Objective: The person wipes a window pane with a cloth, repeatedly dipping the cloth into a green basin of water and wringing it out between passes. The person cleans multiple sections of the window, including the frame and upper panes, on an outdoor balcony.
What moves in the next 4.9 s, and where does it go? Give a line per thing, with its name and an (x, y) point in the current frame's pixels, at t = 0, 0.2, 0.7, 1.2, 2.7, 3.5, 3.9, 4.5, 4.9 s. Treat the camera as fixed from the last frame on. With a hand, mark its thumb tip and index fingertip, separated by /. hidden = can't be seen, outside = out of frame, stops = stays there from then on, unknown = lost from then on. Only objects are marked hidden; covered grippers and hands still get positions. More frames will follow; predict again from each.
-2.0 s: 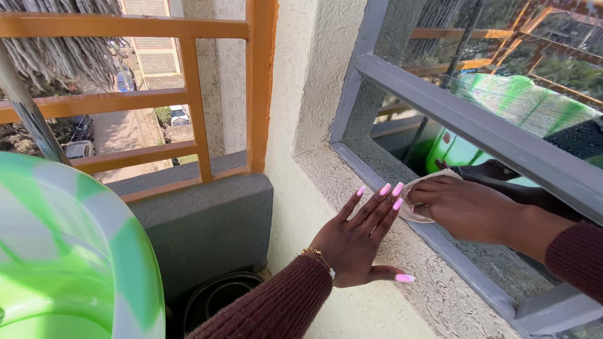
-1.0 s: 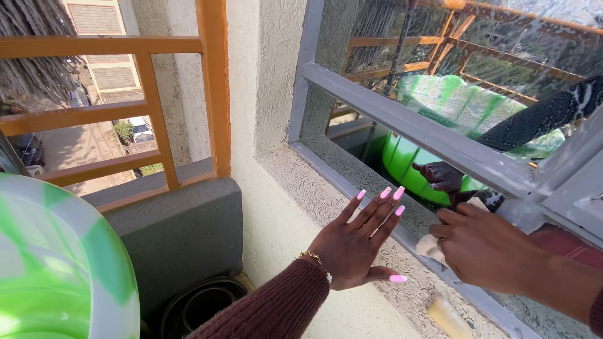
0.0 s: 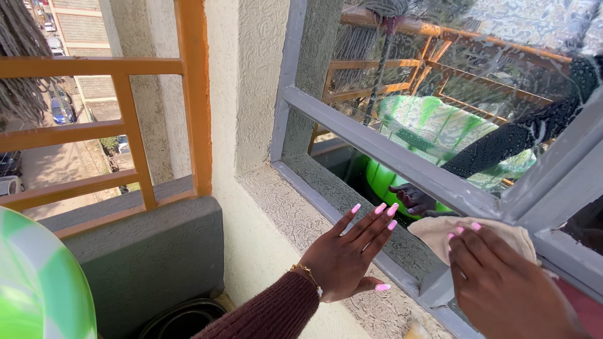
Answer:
beige cleaning cloth: (471, 241) (467, 247) (458, 244) (454, 253) (411, 244) (389, 203) (380, 225) (366, 182) (336, 159)
left hand: (387, 288)/(390, 224) (390, 288)/(393, 223) (392, 290)/(394, 223) (394, 292)/(396, 227) (377, 290)/(376, 219) (359, 278)/(359, 208) (344, 278)/(342, 210) (328, 278)/(328, 211) (318, 273)/(318, 211)
right hand: (468, 276)/(464, 243) (457, 285)/(458, 245) (427, 267)/(438, 227) (461, 295)/(458, 263) (413, 277)/(385, 241) (389, 224)/(368, 189) (377, 253)/(359, 228) (370, 204)/(351, 173) (338, 179)/(325, 154)

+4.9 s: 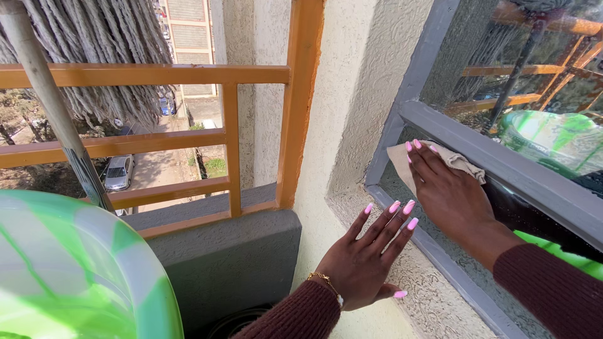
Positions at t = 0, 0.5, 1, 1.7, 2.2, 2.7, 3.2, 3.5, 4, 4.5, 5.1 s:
beige cleaning cloth: (430, 164) (412, 197) (488, 260) outside outside outside outside outside outside outside outside
left hand: (405, 294)/(410, 223) (401, 303)/(407, 234) outside/(445, 262) outside/(541, 317) outside outside outside outside outside outside outside
right hand: (430, 187)/(414, 158) (419, 210)/(392, 197) (483, 280)/(467, 273) outside outside/(601, 212) outside outside outside unknown

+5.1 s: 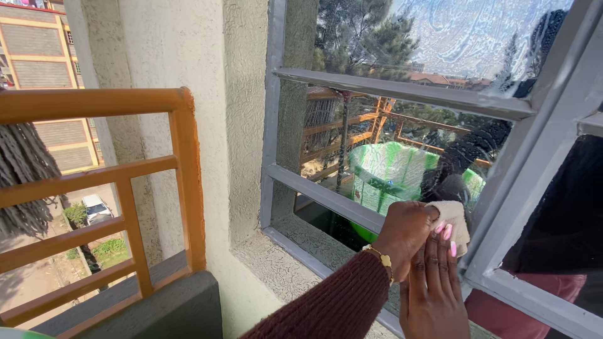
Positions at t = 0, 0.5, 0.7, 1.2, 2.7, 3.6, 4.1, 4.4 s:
beige cleaning cloth: (445, 226) (454, 219) (469, 181) (463, 177) (473, 160) (421, 199) (424, 157) (373, 144)
left hand: (434, 213)/(439, 221) (443, 212)/(432, 204) (426, 209)/(421, 180) (429, 222)/(448, 183) (410, 218)/(440, 176) (386, 222)/(412, 177) (372, 223)/(390, 183) (354, 220)/(364, 176)
right hand: (404, 274)/(422, 240) (382, 262)/(409, 223) (407, 218)/(445, 181) (416, 219)/(441, 182) (405, 190)/(450, 155) (430, 234)/(407, 207) (409, 195)/(405, 154) (367, 187)/(354, 150)

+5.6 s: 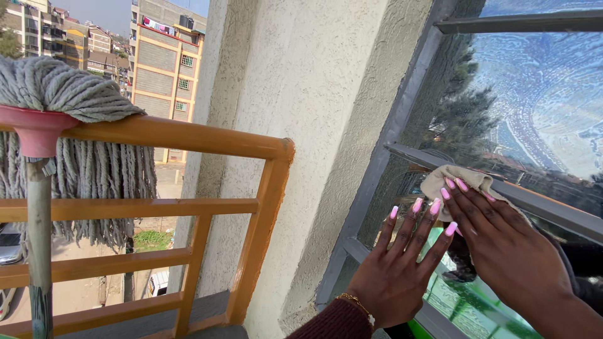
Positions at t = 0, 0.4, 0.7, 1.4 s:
beige cleaning cloth: (462, 193) (420, 185) (439, 204) (435, 175)
left hand: (430, 275)/(449, 225) (408, 271)/(426, 214) (405, 275)/(420, 216) (396, 269)/(412, 226)
right hand: (464, 240)/(451, 195) (430, 234)/(409, 193) (431, 252)/(417, 215) (429, 205)/(411, 166)

